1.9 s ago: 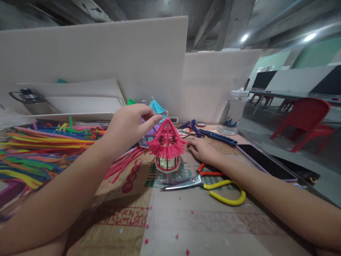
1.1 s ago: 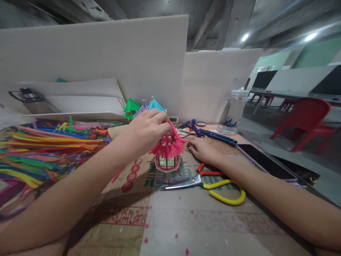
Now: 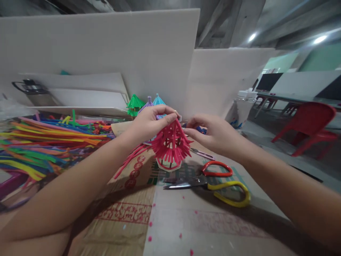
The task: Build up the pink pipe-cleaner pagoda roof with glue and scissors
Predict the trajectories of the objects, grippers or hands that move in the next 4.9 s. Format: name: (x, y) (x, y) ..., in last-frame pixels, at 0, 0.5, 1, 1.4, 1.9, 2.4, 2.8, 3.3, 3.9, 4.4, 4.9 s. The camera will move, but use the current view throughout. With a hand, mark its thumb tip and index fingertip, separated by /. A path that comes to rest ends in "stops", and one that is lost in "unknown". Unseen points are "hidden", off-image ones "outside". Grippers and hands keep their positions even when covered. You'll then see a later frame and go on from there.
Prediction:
pink pipe-cleaner pagoda: (171, 144) (170, 148) (170, 149) (171, 147) (174, 147) (173, 148) (173, 148) (172, 149) (173, 148) (175, 150) (176, 149)
left hand: (180, 115)/(177, 119) (180, 117)/(176, 121) (181, 117)/(177, 121) (179, 117)/(175, 120) (178, 115)/(175, 120) (176, 113)/(177, 119) (176, 114)/(178, 120) (178, 115)/(179, 120) (178, 116)/(180, 120) (184, 119)/(183, 123) (182, 116)/(181, 120)
right hand: (186, 131)/(187, 133) (182, 134)/(182, 134) (182, 131)/(182, 132) (188, 126)/(186, 130) (190, 126)/(193, 127) (195, 122)/(190, 125) (185, 131)/(184, 131) (180, 132)/(185, 134) (187, 125)/(188, 131) (185, 129)/(186, 136) (197, 113)/(198, 125)

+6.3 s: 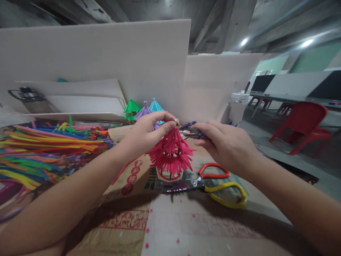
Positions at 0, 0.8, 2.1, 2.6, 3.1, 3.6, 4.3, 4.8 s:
small metal thread snips: (196, 136) (191, 139) (192, 137) (194, 142) (193, 139) (193, 139) (192, 148) (194, 155)
left hand: (175, 123)/(176, 126) (181, 128)/(181, 130) (181, 127)/(180, 130) stops
right hand: (196, 138)/(192, 129) (191, 144)/(189, 134) (194, 142)/(190, 134) (189, 149)/(190, 136) (191, 144)/(191, 136) (190, 145)/(192, 137) (186, 157)/(190, 141) (182, 164)/(189, 134)

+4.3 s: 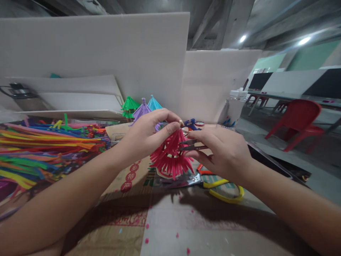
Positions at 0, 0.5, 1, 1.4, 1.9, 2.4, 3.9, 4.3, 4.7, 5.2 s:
small metal thread snips: (191, 145) (193, 151) (190, 140) (185, 141) (186, 137) (190, 134) stops
left hand: (179, 124)/(180, 127) (178, 123)/(178, 125) (172, 119)/(174, 122) (173, 119)/(174, 121) (173, 118)/(174, 121) (179, 124)/(180, 126) unknown
right hand: (185, 154)/(189, 138) (181, 161)/(188, 131) (194, 138)/(183, 132) (194, 141)/(183, 135) (195, 139)/(184, 134) (197, 135)/(187, 127) stops

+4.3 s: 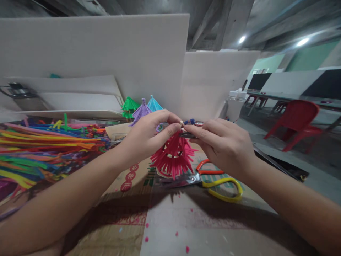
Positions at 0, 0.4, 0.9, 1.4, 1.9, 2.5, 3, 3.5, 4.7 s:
pink pipe-cleaner pagoda: (172, 153) (172, 153) (172, 152) (172, 153) (171, 150) (170, 149) (171, 148) (169, 144) (164, 137)
small metal thread snips: (189, 135) (189, 136) (189, 135) (189, 135) (201, 117) (199, 134) (203, 126) (205, 121) (179, 103)
left hand: (180, 125)/(181, 128) (180, 126)/(180, 128) (179, 125)/(180, 127) (180, 125)/(181, 128) (177, 122)/(177, 124) (172, 121)/(171, 116) (166, 141)/(166, 136) (157, 128)/(155, 134) (171, 114)/(173, 119)
right hand: (196, 136)/(186, 130) (196, 136)/(185, 131) (195, 136)/(185, 129) (196, 136)/(185, 131) (201, 124)/(196, 115) (191, 137)/(189, 129) (196, 131)/(196, 123) (202, 126)/(201, 119) (182, 105)/(177, 101)

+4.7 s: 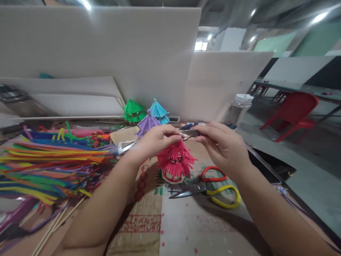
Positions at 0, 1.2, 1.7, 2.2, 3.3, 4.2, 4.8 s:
pink pipe-cleaner pagoda: (175, 158) (176, 168) (176, 167) (176, 168) (175, 170) (177, 154) (177, 157)
small metal thread snips: (192, 133) (186, 140) (186, 141) (186, 141) (186, 143) (193, 136) hidden
left hand: (181, 136)/(183, 137) (183, 131)/(181, 138) (184, 132)/(182, 139) (183, 131)/(180, 138) (184, 134)/(183, 141) (178, 131)/(181, 133) (135, 148)/(137, 149)
right hand: (196, 136)/(189, 130) (189, 145)/(186, 139) (189, 144)/(185, 140) (189, 145)/(185, 137) (188, 146)/(184, 138) (194, 138)/(193, 137) (193, 146)/(192, 143)

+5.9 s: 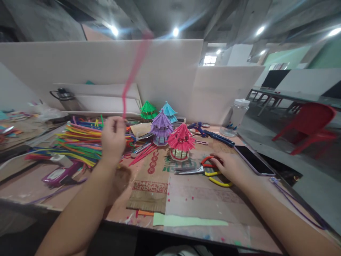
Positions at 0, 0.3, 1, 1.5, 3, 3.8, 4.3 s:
long pink pipe cleaner: (131, 80) (229, 171) (216, 153) (224, 157) (213, 165) (213, 167) (227, 158)
left hand: (151, 131)/(152, 136) (188, 159)/(189, 160) (190, 163)/(191, 165) (184, 158)/(181, 164) (179, 160)/(175, 166) (182, 160)/(178, 166) (186, 161)/(187, 165)
right hand: (213, 158)/(210, 157) (197, 165)/(191, 159) (200, 158)/(195, 162) (195, 169)/(205, 187) (177, 192)/(171, 178) (231, 214)/(215, 221) (185, 158)/(186, 159)

